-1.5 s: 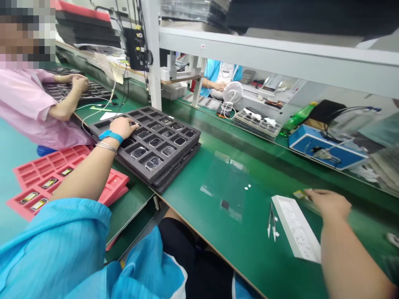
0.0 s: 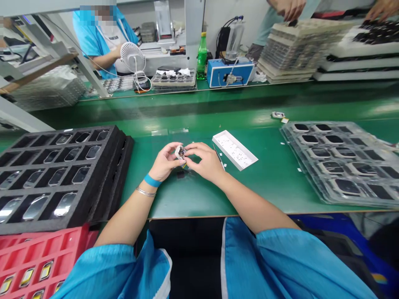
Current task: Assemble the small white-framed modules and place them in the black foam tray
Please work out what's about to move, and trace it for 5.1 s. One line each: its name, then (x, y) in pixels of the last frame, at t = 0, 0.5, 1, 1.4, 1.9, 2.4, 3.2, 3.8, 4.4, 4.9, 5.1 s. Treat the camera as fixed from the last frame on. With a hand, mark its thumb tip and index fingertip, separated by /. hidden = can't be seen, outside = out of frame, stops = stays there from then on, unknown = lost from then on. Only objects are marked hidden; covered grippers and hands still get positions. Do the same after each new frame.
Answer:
white-framed module with yellow battery: (180, 152) (181, 153) (181, 151) (182, 153) (182, 153) (176, 150) (186, 160) (172, 164) (173, 167) (178, 164) (180, 165)
left hand: (186, 161)/(181, 145) (187, 162)/(180, 147) (183, 157)/(182, 143) (184, 158)/(182, 145) (186, 159)/(183, 146) (177, 154)/(175, 143) (186, 160)/(186, 153) (176, 162)/(177, 160) (178, 165)/(178, 162) (181, 160)/(180, 157) (184, 160)/(182, 157)
right hand: (186, 157)/(183, 157) (186, 157)/(185, 159) (206, 144)/(204, 147) (199, 146)/(197, 146) (188, 155)/(186, 159) (186, 163)/(186, 156) (189, 152)/(182, 146) (185, 171)/(183, 172) (183, 172)/(183, 174) (180, 163)/(185, 160) (182, 163)/(186, 161)

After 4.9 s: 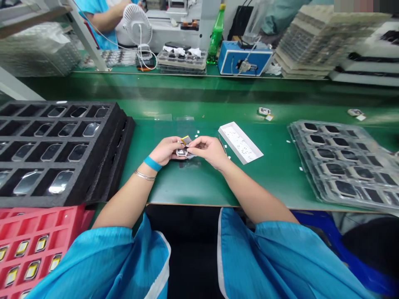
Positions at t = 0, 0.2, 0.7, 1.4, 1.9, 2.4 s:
left hand: (186, 148)/(185, 145) (189, 148)/(187, 145) (189, 148)/(187, 146) (190, 148)/(187, 145) (191, 149)/(190, 144) (187, 142)/(190, 137)
right hand: (187, 150)/(191, 148) (188, 150)/(192, 149) (187, 152)/(192, 145) (188, 144)/(193, 140) (191, 142)/(191, 142) (188, 147)/(186, 147)

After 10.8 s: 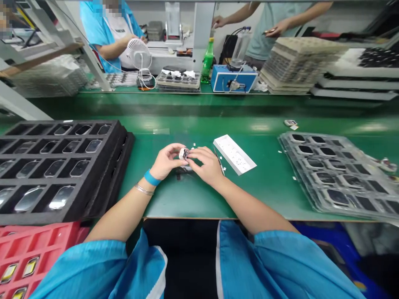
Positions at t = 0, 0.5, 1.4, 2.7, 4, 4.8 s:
white-framed module with yellow battery: (185, 154) (184, 154) (180, 153) (173, 156) (182, 167) (182, 167)
small black square pad: (178, 177) (178, 177) (178, 177) (178, 177) (185, 165) hidden
left hand: (189, 165)/(184, 149) (192, 162)/(182, 149) (182, 158)/(179, 145) (175, 153)/(175, 151) (187, 161)/(185, 159) (186, 161)/(184, 159)
right hand: (187, 158)/(186, 159) (188, 159)/(185, 162) (187, 165)/(184, 158) (182, 168)/(182, 169) (186, 164)/(190, 163) (184, 165)/(188, 163)

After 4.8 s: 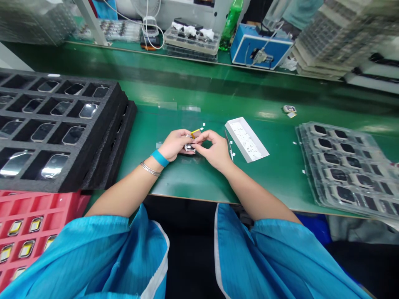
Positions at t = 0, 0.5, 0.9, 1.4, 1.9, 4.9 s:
white-framed module with yellow battery: (190, 147) (190, 144) (195, 140) (194, 141) (192, 143) hidden
right hand: (193, 145)/(197, 143) (194, 140)/(200, 129) (202, 132)/(200, 133) (198, 133)/(196, 134) (195, 135)/(194, 136) unknown

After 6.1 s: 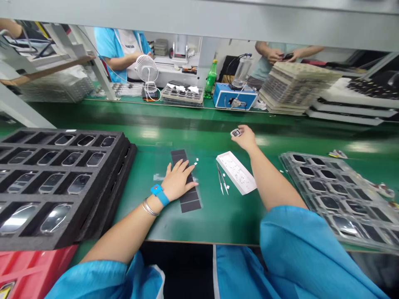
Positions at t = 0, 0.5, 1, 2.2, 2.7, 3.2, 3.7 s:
white-framed module with yellow battery: (236, 133) (198, 178) (198, 175) (203, 177) stops
left hand: (195, 183)/(193, 167) (198, 177)/(204, 164) (194, 177)/(195, 161) (200, 185)/(192, 165) (200, 180)/(191, 164) (197, 178)/(194, 164) (199, 183)/(196, 166)
right hand: (233, 139)/(237, 130) (194, 173)/(195, 166) (198, 172)/(198, 172) (198, 177)/(196, 179) (200, 174)/(195, 176) (207, 168)/(207, 169) (202, 173)/(201, 175)

